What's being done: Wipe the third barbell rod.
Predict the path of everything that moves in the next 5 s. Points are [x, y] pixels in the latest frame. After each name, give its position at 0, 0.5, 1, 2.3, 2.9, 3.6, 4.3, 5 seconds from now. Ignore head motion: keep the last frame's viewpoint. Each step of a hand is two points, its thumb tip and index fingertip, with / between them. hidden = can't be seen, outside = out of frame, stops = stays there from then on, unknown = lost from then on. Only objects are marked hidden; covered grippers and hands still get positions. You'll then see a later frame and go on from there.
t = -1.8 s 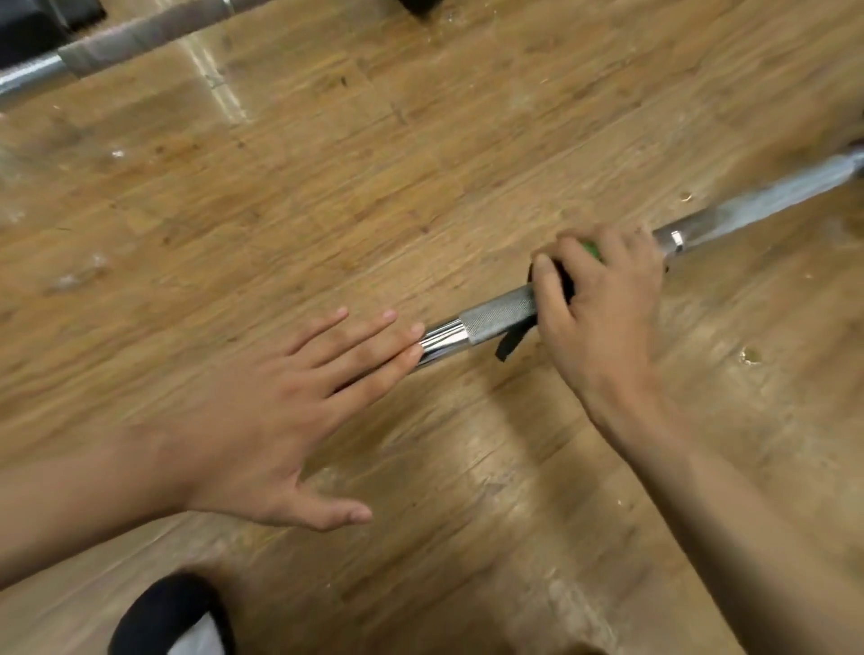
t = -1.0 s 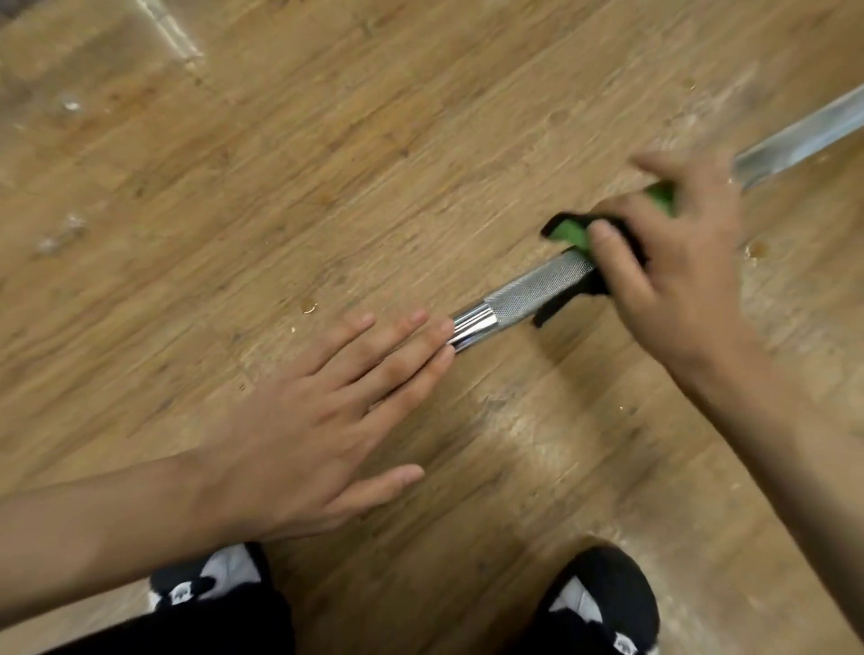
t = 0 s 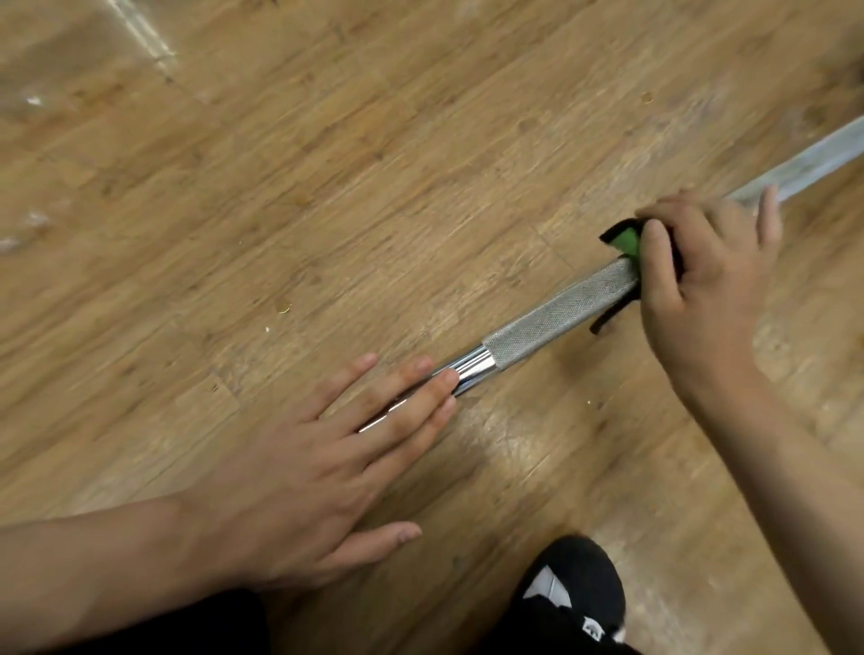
green cloth with black trim: [641, 246] [632, 233] [594, 190] [392, 121] [373, 99] [559, 65] [517, 176] [605, 272]
steel barbell with large black cut-out plate: [506, 346] [493, 325] [460, 279] [341, 150] [322, 135] [385, 147] [437, 245] [511, 354]
left hand: [417, 501]/[438, 383] [403, 464]/[425, 359] [368, 395]/[394, 300] [328, 265]/[324, 135] [314, 241]/[313, 113] [341, 288]/[336, 152] [405, 423]/[392, 270] [431, 515]/[462, 384]
right hand: [656, 217]/[640, 225] [646, 218]/[628, 203] [612, 178]/[599, 143] [365, 120]/[365, 101] [342, 97]/[346, 59] [531, 56]/[540, 56] [481, 176]/[486, 190] [570, 278]/[568, 279]

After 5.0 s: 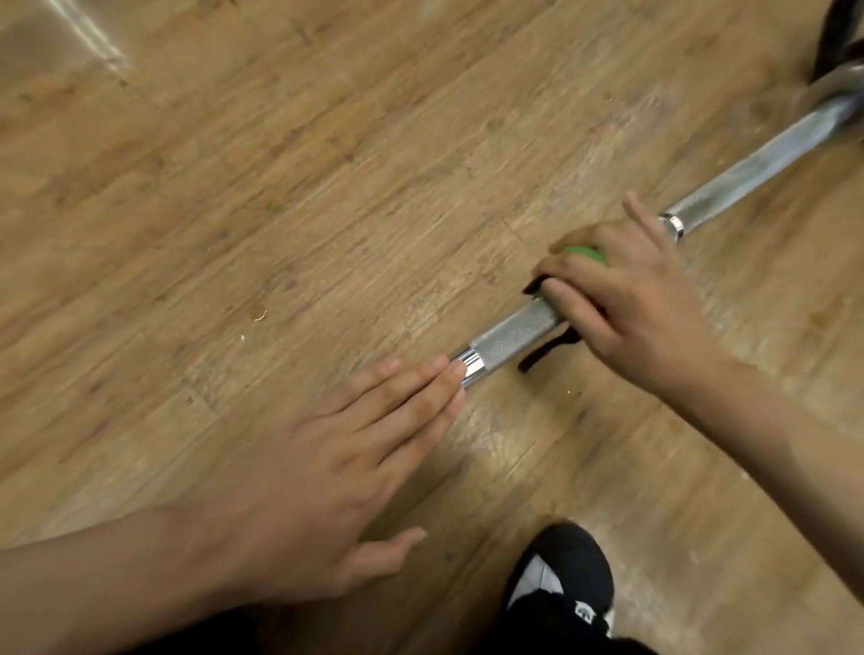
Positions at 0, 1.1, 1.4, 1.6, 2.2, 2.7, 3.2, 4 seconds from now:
green cloth with black trim: [578, 263] [673, 289] [626, 310] [631, 284] [486, 281] [416, 235] [378, 157] [427, 25]
steel barbell with large black cut-out plate: [493, 347] [537, 403] [530, 394] [519, 383] [443, 334] [378, 266] [333, 200] [304, 87]
left hand: [422, 512]/[446, 379] [439, 550]/[486, 439] [430, 530]/[479, 429] [424, 520]/[469, 422] [374, 426]/[415, 338] [379, 357]/[366, 255] [337, 294]/[308, 170] [273, 203]/[249, 78]
right hand: [545, 270]/[543, 272] [656, 274]/[634, 281] [600, 296]/[595, 292] [602, 273]/[591, 289] [468, 290]/[457, 268] [399, 236]/[397, 213] [364, 161]/[359, 127] [439, 27]/outside

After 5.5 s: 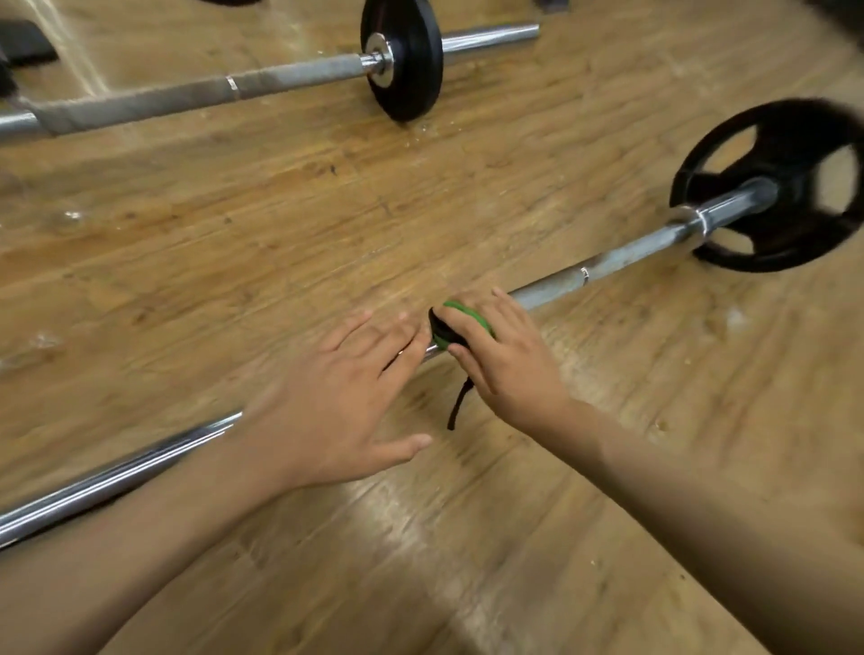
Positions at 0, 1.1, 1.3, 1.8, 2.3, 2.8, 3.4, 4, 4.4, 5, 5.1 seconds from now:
green cloth with black trim: [460, 321] [589, 344] [588, 349] [597, 347] [615, 336] [661, 330] [658, 380] [706, 359] [699, 336] [638, 336] [645, 318]
steel barbell with large black cut-out plate: [429, 350] [545, 381] [556, 374] [551, 378] [576, 368] [594, 385] [641, 407] [669, 396] [663, 384] [701, 317] [640, 336]
left hand: [426, 430]/[412, 328] [516, 447]/[521, 358] [552, 443]/[535, 346] [545, 470]/[538, 352] [558, 479]/[553, 361] [579, 510]/[568, 382] [629, 511]/[632, 417] [659, 490]/[659, 387] [661, 467]/[645, 362] [651, 440]/[624, 329] [628, 425]/[621, 329]
right hand: [450, 333]/[442, 303] [581, 352]/[567, 327] [585, 352]/[569, 335] [596, 347]/[577, 341] [607, 332]/[596, 331] [651, 326]/[635, 328] [656, 374]/[632, 369] [708, 355]/[681, 343] [709, 336]/[683, 325] [628, 344]/[617, 316] [638, 326]/[639, 297]

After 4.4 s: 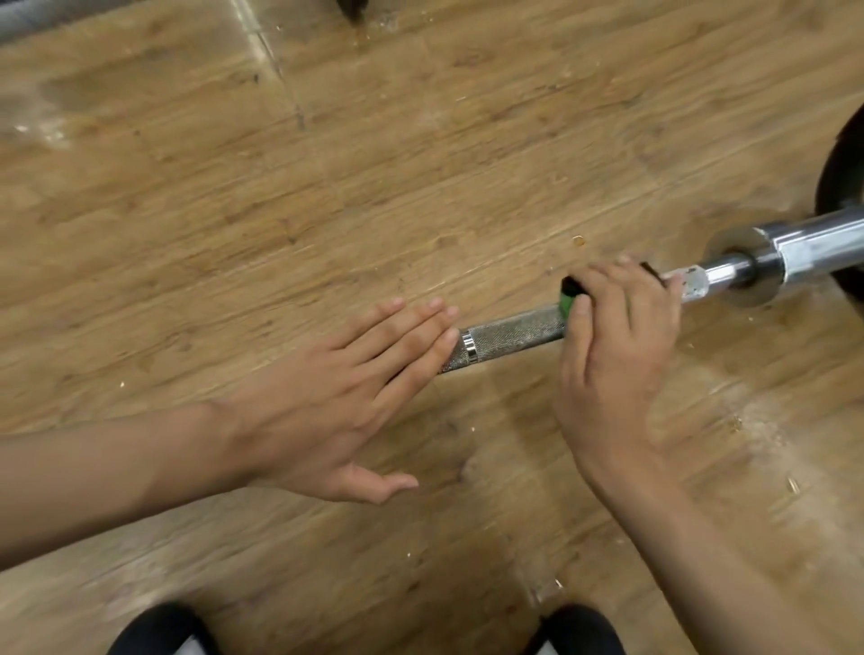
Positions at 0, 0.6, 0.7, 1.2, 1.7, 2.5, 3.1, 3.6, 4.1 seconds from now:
green cloth with black trim: [587, 290] [466, 276] [504, 254] [506, 193] [504, 143] [489, 96] [464, 139] [533, 218] [657, 293]
steel barbell with large black cut-out plate: [470, 346] [545, 251] [442, 272] [422, 214] [403, 165] [395, 122] [404, 149] [434, 246] [508, 344]
left hand: [430, 457]/[443, 310] [404, 415]/[428, 261] [380, 389]/[424, 261] [362, 278]/[396, 196] [349, 241]/[384, 142] [343, 211]/[372, 116] [352, 259]/[381, 151] [375, 381]/[406, 263] [417, 440]/[476, 350]
right hand: [590, 290]/[578, 272] [440, 284]/[443, 245] [493, 265]/[493, 221] [490, 196]/[496, 159] [500, 139]/[507, 115] [477, 96]/[484, 72] [447, 119]/[457, 122] [516, 207]/[519, 199] [661, 286]/[665, 270]

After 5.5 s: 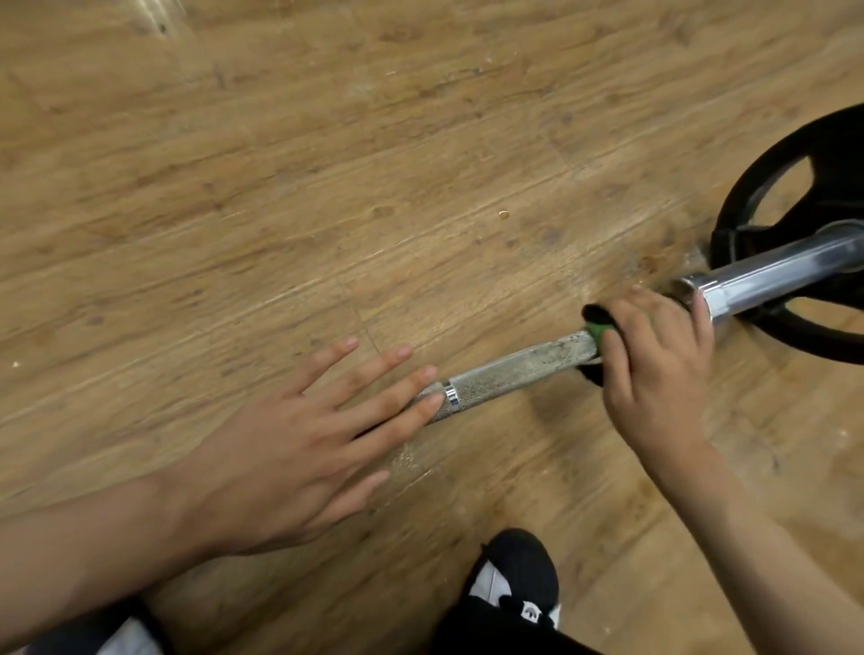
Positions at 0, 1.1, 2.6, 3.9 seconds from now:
green cloth with black trim: [605, 331] [503, 259] [432, 89] [407, 116]
steel barbell with large black cut-out plate: [459, 392] [403, 295] [335, 112] [341, 120]
left hand: [385, 456]/[424, 379] [352, 378]/[369, 278] [306, 203]/[311, 82] [312, 201]/[319, 102]
right hand: [614, 316]/[601, 307] [483, 264]/[476, 250] [427, 87]/[434, 68] [404, 125]/[397, 91]

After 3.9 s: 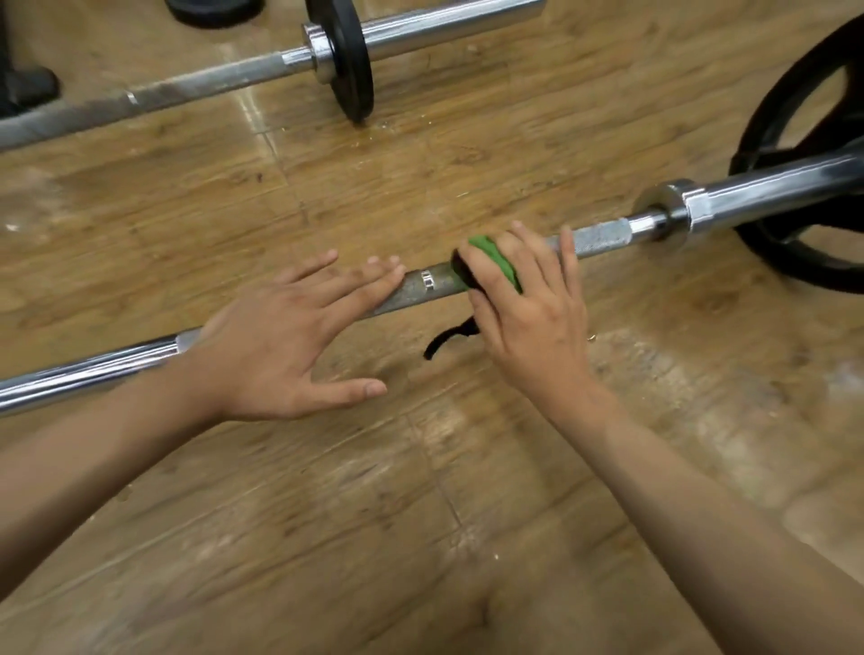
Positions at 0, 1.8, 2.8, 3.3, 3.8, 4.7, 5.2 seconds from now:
green cloth with black trim: [489, 263] [767, 595] [765, 613] [659, 490] [648, 397] [552, 259] [550, 219]
steel barbell with large black cut-out plate: [421, 285] outside outside [542, 547] [485, 442] [417, 288] [397, 245]
left hand: [389, 377]/[398, 264] outside outside outside/[505, 533] [447, 524]/[446, 402] [397, 375]/[394, 250] [373, 329]/[395, 216]
right hand: [485, 274]/[478, 239] [729, 596]/[711, 603] [702, 629]/[700, 562] [640, 473]/[628, 428] [644, 396]/[626, 352] [527, 261]/[531, 222] [527, 219]/[540, 181]

